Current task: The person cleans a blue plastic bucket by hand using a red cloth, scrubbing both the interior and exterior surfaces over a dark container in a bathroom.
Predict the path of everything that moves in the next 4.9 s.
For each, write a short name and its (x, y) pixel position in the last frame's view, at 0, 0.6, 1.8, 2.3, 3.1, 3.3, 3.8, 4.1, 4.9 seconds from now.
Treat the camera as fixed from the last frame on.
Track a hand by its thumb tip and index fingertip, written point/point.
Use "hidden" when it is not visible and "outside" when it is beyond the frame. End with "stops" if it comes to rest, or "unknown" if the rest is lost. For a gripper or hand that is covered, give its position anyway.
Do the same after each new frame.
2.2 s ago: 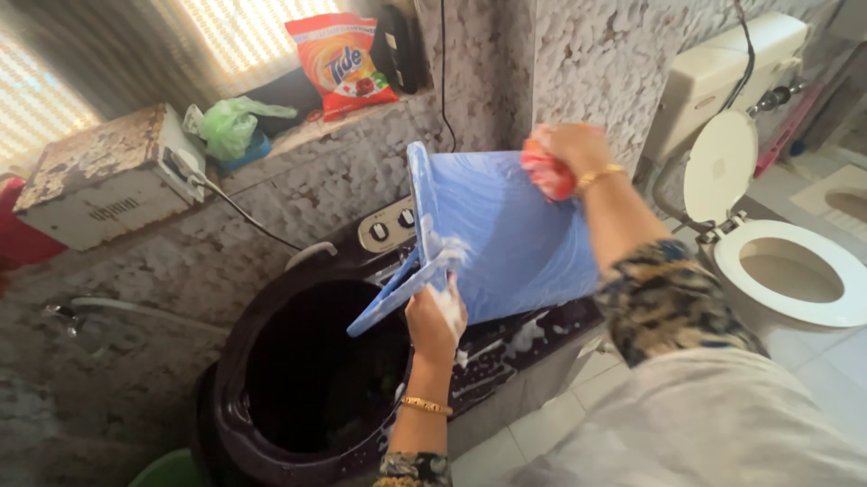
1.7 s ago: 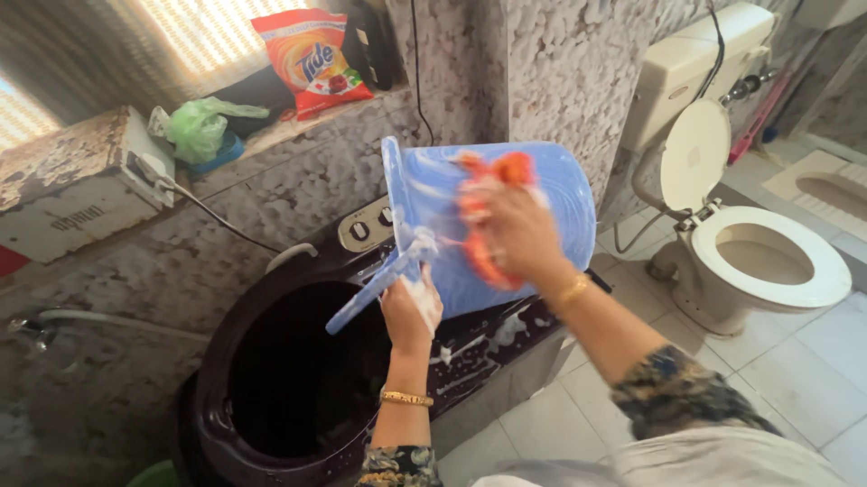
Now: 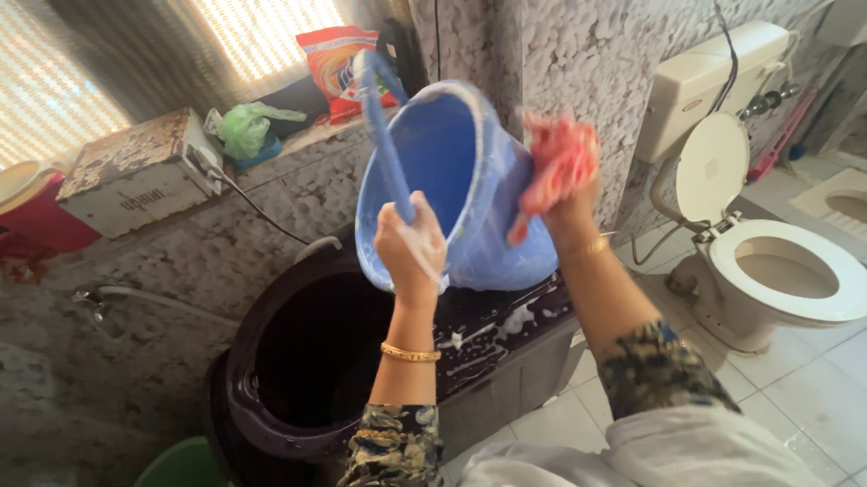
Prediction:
light blue plastic bucket: (458, 196) (452, 179) (532, 201) (512, 188) (530, 223) (534, 237) (510, 214) (520, 214) (499, 206)
red-orange scrubbing cloth: (555, 168) (546, 188) (435, 128) (569, 85) (399, 166) (387, 193) (552, 113) (557, 114) (430, 234)
left hand: (421, 193)/(413, 218) (467, 202)/(476, 216) (428, 181)/(422, 176) (409, 208)/(408, 227) (406, 202)/(404, 197) (396, 209)/(402, 216) (382, 217)/(385, 235) (417, 230)/(413, 234) (420, 245)/(420, 244)
right hand: (531, 153)/(544, 133) (540, 166)/(559, 140) (424, 156)/(429, 139) (565, 69)/(566, 43) (397, 191)/(400, 178) (385, 203)/(383, 192) (547, 86)/(572, 35) (549, 131)/(538, 101) (432, 236)/(424, 240)

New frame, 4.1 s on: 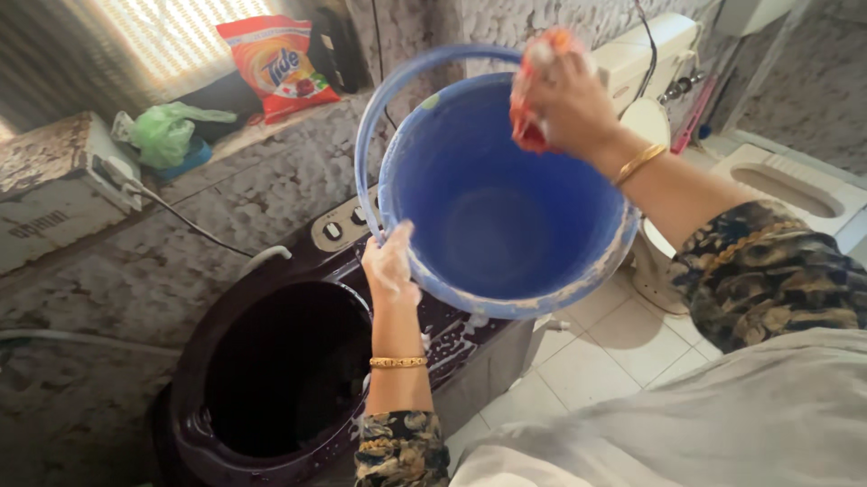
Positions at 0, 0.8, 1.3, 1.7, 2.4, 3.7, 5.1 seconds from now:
light blue plastic bucket: (505, 199) (487, 191) (475, 210) (472, 212) (481, 227) (465, 185) (469, 223)
red-orange scrubbing cloth: (536, 92) (409, 229) (444, 134) (486, 267) (449, 235) (421, 263) (373, 126)
left hand: (401, 224)/(395, 230) (408, 239)/(407, 239) (390, 256)/(375, 239) (382, 262)/(372, 258) (379, 280)/(371, 276) (379, 220)/(376, 222) (388, 265)/(375, 253)
right hand: (529, 110)/(518, 79) (413, 231)/(404, 236) (485, 156)/(478, 152) (457, 279)/(460, 273) (420, 273)/(406, 266) (424, 289)/(417, 265) (386, 144)/(356, 111)

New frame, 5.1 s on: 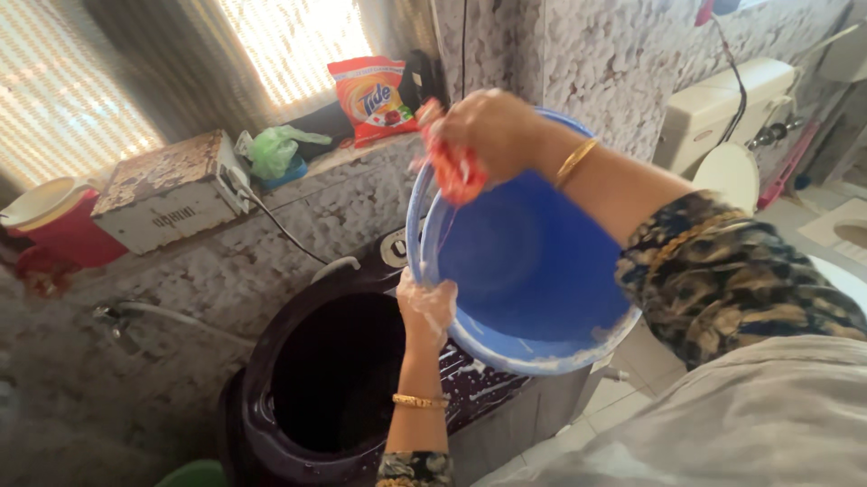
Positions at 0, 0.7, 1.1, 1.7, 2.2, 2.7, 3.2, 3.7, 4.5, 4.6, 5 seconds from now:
light blue plastic bucket: (528, 254) (528, 265) (512, 267) (517, 267) (486, 267) (494, 268) (507, 256) (509, 252) (507, 262) (507, 260) (496, 262)
red-orange scrubbing cloth: (452, 160) (400, 241) (430, 167) (595, 152) (554, 206) (501, 170) (498, 241) (455, 191) (546, 186) (543, 186) (539, 189)
left hand: (449, 284)/(438, 272) (435, 286)/(425, 275) (421, 306)/(415, 299) (420, 271)/(400, 273) (476, 182)/(447, 209) (458, 248)/(436, 234) (452, 257)/(432, 238) (472, 286)/(446, 259) (466, 260)/(401, 229) (425, 277)/(370, 257) (355, 357)/(342, 354)
right hand: (461, 176)/(440, 146) (410, 240)/(391, 235) (442, 190)/(418, 146) (585, 158)/(572, 147) (547, 235)/(549, 204) (486, 176)/(494, 175) (501, 254)/(493, 227) (445, 208)/(453, 178) (524, 192)/(546, 164) (523, 190)/(545, 163) (521, 194)/(538, 169)

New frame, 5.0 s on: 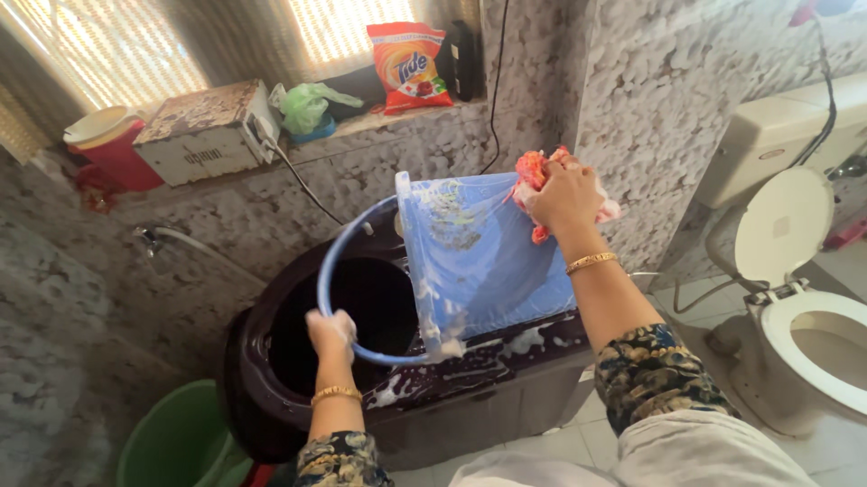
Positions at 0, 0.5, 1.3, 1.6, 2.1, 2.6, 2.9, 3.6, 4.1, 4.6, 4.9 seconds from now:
light blue plastic bucket: (488, 253) (487, 258) (494, 249) (475, 271) (371, 278) (327, 349) (339, 350) (340, 344) (335, 342) (366, 344) (363, 332)
red-orange scrubbing cloth: (542, 185) (539, 187) (545, 279) (530, 234) (421, 333) (369, 283) (308, 348) (297, 339) (351, 258) (275, 331) (348, 220)
left hand: (341, 317)/(330, 312) (368, 290)/(377, 306) (437, 268)/(415, 233) (430, 318)/(407, 278) (341, 400)/(334, 390) (262, 468)/(258, 450) (248, 465)/(265, 462) (280, 463)/(281, 453) (269, 468)/(269, 459) (269, 459)/(270, 452) (261, 465)/(262, 457)
right hand: (521, 188)/(547, 164) (521, 187)/(543, 164) (511, 305)/(534, 268) (494, 251)/(513, 220) (406, 358)/(410, 328) (373, 299)/(349, 251) (315, 375)/(267, 324) (306, 384)/(272, 340) (335, 269)/(332, 265) (264, 366)/(264, 340) (326, 220)/(323, 230)

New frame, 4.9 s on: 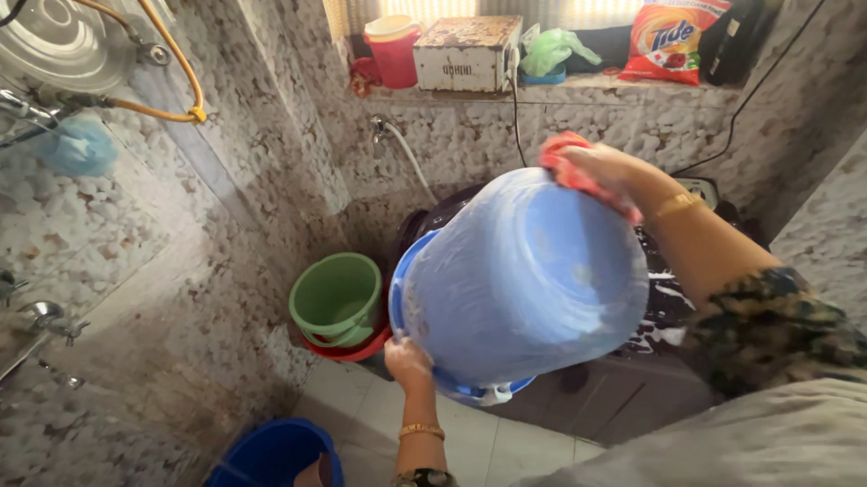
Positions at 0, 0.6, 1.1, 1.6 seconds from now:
light blue plastic bucket: (518, 281) (494, 251) (434, 268) (385, 364)
red-orange scrubbing cloth: (576, 166) (630, 280) (586, 283) (643, 265)
left hand: (402, 338)/(402, 334) (403, 331)/(393, 326) (376, 328)/(356, 326) (307, 433)/(283, 442)
right hand: (559, 158)/(548, 168) (627, 255)/(616, 254) (606, 251)/(599, 254) (648, 210)/(644, 206)

